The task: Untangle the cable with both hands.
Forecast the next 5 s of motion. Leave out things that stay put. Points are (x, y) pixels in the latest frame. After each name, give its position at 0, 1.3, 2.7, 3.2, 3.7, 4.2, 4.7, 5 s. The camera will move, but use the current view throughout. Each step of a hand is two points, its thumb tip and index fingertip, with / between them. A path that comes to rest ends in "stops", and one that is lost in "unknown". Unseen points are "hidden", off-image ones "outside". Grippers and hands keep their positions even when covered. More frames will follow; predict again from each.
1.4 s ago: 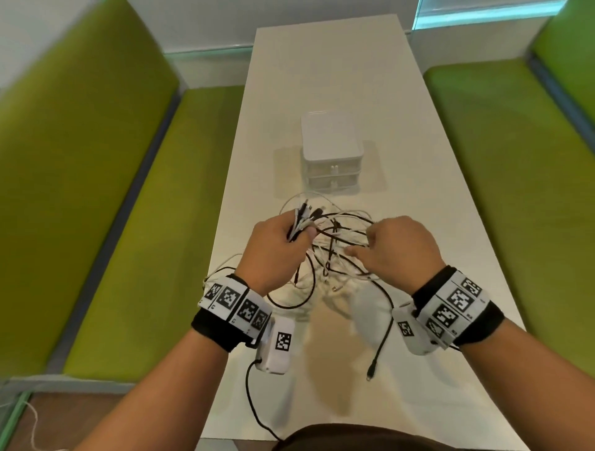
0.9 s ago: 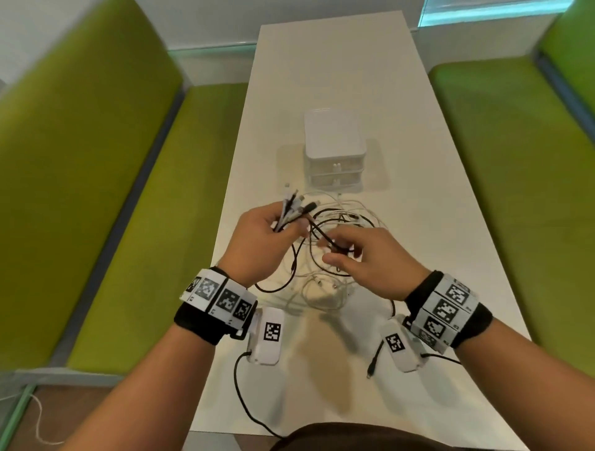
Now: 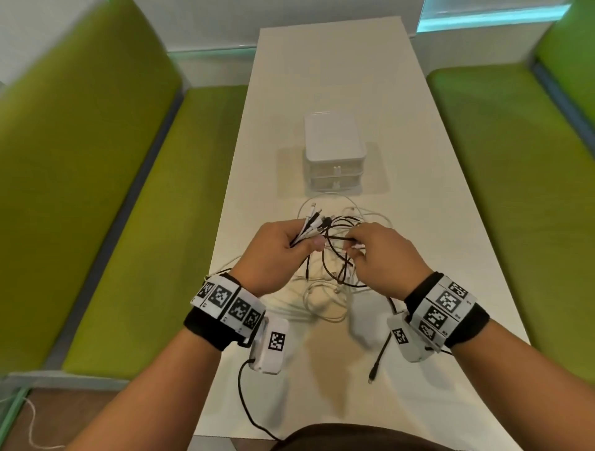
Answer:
tangle of black and white cables: (331, 256) (338, 272) (321, 267) (339, 276) (329, 261) (325, 265) (333, 271) (329, 271)
bundle of black and white cable ends: (311, 226) (285, 222) (266, 202) (250, 210) (282, 212) (279, 200) (275, 219) (298, 223)
left hand: (323, 236)/(321, 247) (303, 226)/(303, 229) (276, 203)/(276, 209) (259, 207)/(256, 213) (290, 217)/(288, 232) (290, 208)/(296, 212) (285, 223)/(284, 224) (309, 232)/(301, 241)
right hand: (354, 252)/(347, 251) (333, 244)/(350, 248) (333, 247)/(338, 250) (330, 242)/(335, 245) (373, 244)/(353, 241) (337, 244)/(328, 242) (329, 241)/(326, 242) (333, 247)/(349, 252)

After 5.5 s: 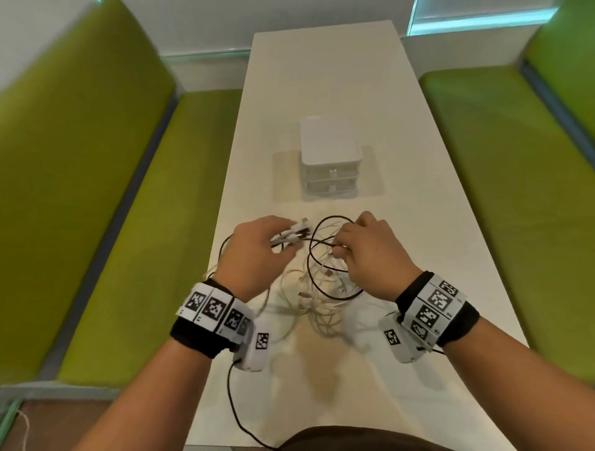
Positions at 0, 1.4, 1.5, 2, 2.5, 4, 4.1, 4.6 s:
tangle of black and white cables: (325, 274) (346, 272) (339, 275) (352, 251) (339, 257) (325, 272) (326, 271) (322, 278)
bundle of black and white cable ends: (292, 234) (245, 277) (233, 278) (185, 239) (186, 247) (311, 245) (310, 241) (305, 236)
left hand: (298, 241)/(301, 228) (243, 285)/(235, 283) (227, 290)/(220, 287) (190, 241)/(181, 258) (199, 260)/(190, 261) (310, 248)/(323, 259) (309, 246)/(321, 258) (311, 244)/(313, 260)
right hand: (335, 248)/(336, 256) (368, 222)/(366, 221) (337, 243)/(334, 241) (320, 282)/(315, 281) (328, 260)/(326, 253) (327, 232)/(322, 232) (326, 226)/(321, 220) (315, 229)/(304, 203)

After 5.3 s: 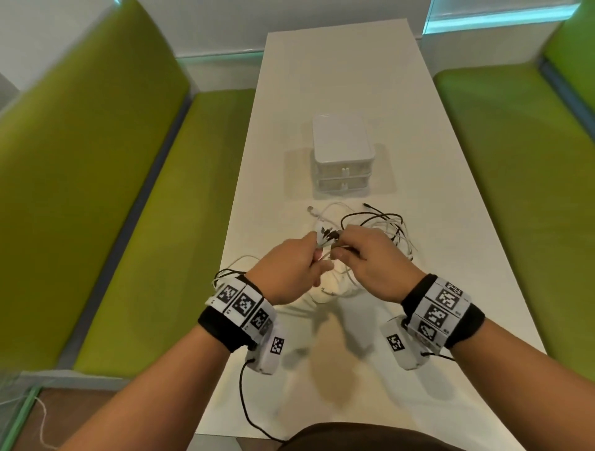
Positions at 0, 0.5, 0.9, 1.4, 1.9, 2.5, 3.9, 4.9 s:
tangle of black and white cables: (349, 256) (355, 250) (345, 259) (340, 270) (353, 264) (339, 266) (339, 272) (344, 277)
bundle of black and white cable ends: (324, 239) (296, 236) (305, 228) (318, 235) (282, 221) (309, 231) (304, 224) (294, 215)
left hand: (331, 261)/(318, 257) (293, 250)/(287, 243) (318, 244)/(301, 249) (333, 255)/(316, 257) (285, 233)/(287, 233) (323, 252)/(308, 254) (314, 245)/(303, 246) (309, 230)/(288, 239)
right hand: (334, 250)/(335, 259) (355, 243)/(352, 251) (333, 244)/(367, 260) (331, 246)/(347, 260) (348, 244)/(370, 261) (328, 258)/(341, 260) (354, 246)/(333, 242) (337, 242)/(360, 259)

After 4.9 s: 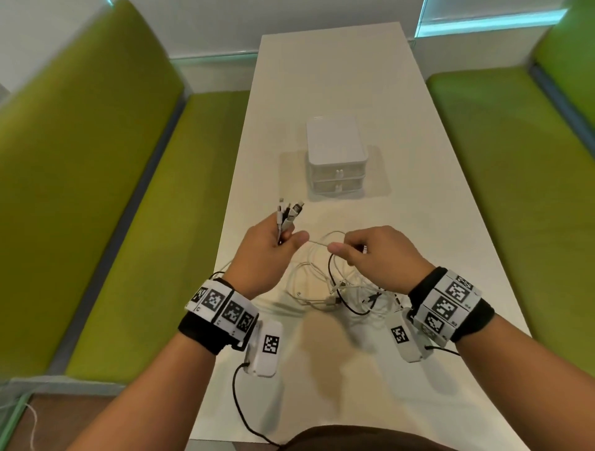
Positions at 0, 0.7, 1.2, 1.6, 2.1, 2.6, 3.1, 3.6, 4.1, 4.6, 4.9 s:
tangle of black and white cables: (338, 279) (350, 277) (346, 274) (337, 262) (330, 283) (310, 282) (325, 259) (323, 264) (324, 277) (330, 267) (333, 281)
bundle of black and white cable ends: (287, 217) (155, 217) (271, 226) (291, 211) (323, 229) (299, 205) (288, 201) (291, 201) (310, 226) (302, 234) (301, 227)
left hand: (303, 232)/(282, 241) (161, 234)/(148, 237) (268, 236)/(275, 247) (294, 224)/(304, 228) (330, 246)/(338, 245) (311, 220)/(317, 227) (297, 212)/(306, 222) (298, 214)/(292, 234) (323, 247)/(318, 241) (307, 250)/(298, 245) (320, 246)/(292, 254)
right hand: (331, 244)/(354, 260) (372, 266)/(364, 268) (367, 288)/(368, 287) (356, 253)/(356, 248) (344, 231)/(339, 226) (318, 269)/(329, 244) (360, 276)/(356, 259) (317, 280)/(332, 277) (330, 256)/(358, 274) (339, 261)/(334, 261) (324, 252)/(360, 264)

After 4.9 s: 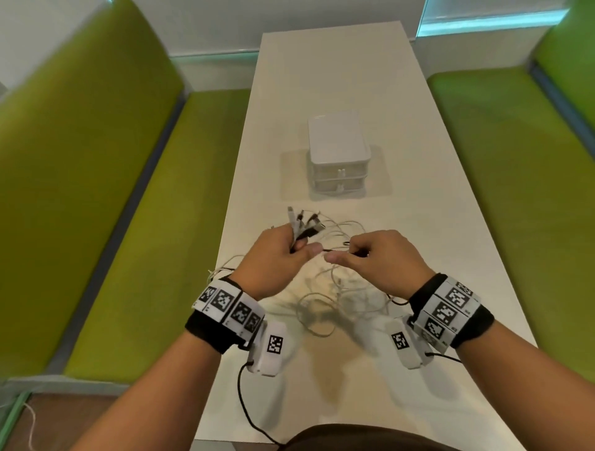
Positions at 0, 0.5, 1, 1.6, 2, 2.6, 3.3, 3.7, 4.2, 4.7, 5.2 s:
tangle of black and white cables: (337, 281) (350, 293) (345, 288) (345, 291) (343, 298) (339, 283) (354, 283) (355, 275) (349, 275) (344, 275) (341, 284)
bundle of black and white cable ends: (304, 227) (286, 230) (279, 217) (284, 212) (292, 228) (259, 222) (177, 213) (94, 192) (259, 225) (279, 232) (309, 218)
left hand: (324, 246)/(295, 254) (287, 242)/(283, 245) (290, 230)/(277, 242) (311, 230)/(286, 241) (291, 247)/(292, 244) (267, 239)/(253, 241) (197, 231)/(180, 241) (112, 215)/(92, 214) (255, 235)/(261, 247) (279, 242)/(287, 253) (318, 233)/(328, 232)
right hand: (327, 252)/(363, 264) (337, 253)/(334, 259) (349, 246)/(357, 260) (339, 253)/(362, 262) (342, 243)/(338, 254) (358, 249)/(359, 255) (370, 252)/(368, 255) (402, 234)/(389, 231) (377, 236)/(378, 245) (361, 241)/(361, 245) (329, 239)/(331, 231)

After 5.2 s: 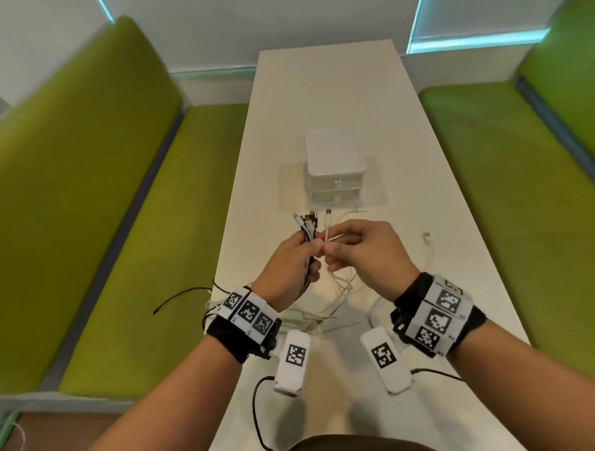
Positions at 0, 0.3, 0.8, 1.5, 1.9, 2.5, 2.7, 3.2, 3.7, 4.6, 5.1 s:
tangle of black and white cables: (339, 293) (337, 295) (337, 299) (332, 303) (333, 306) (342, 312) (354, 310) (346, 312) (362, 297) (369, 297) (364, 301)
bundle of black and white cable ends: (308, 229) (311, 230) (310, 230) (298, 219) (296, 237) (303, 232) (284, 228) (312, 244) (283, 229) (320, 237) (311, 227)
left hand: (317, 242)/(326, 242) (316, 239)/(328, 248) (317, 239)/(331, 250) (307, 230)/(307, 242) (304, 255)/(290, 257) (317, 248)/(300, 255) (296, 244)/(280, 244) (325, 270)/(319, 258) (293, 255)/(279, 241) (334, 255)/(322, 257) (328, 243)/(319, 247)
right hand: (327, 248)/(329, 241) (318, 255)/(324, 250) (321, 256)/(330, 256) (332, 269)/(334, 276) (341, 253)/(341, 266) (321, 247)/(349, 266) (340, 253)/(343, 269) (331, 259)/(325, 271) (344, 247)/(340, 255) (332, 248)/(344, 259) (330, 247)/(341, 261)

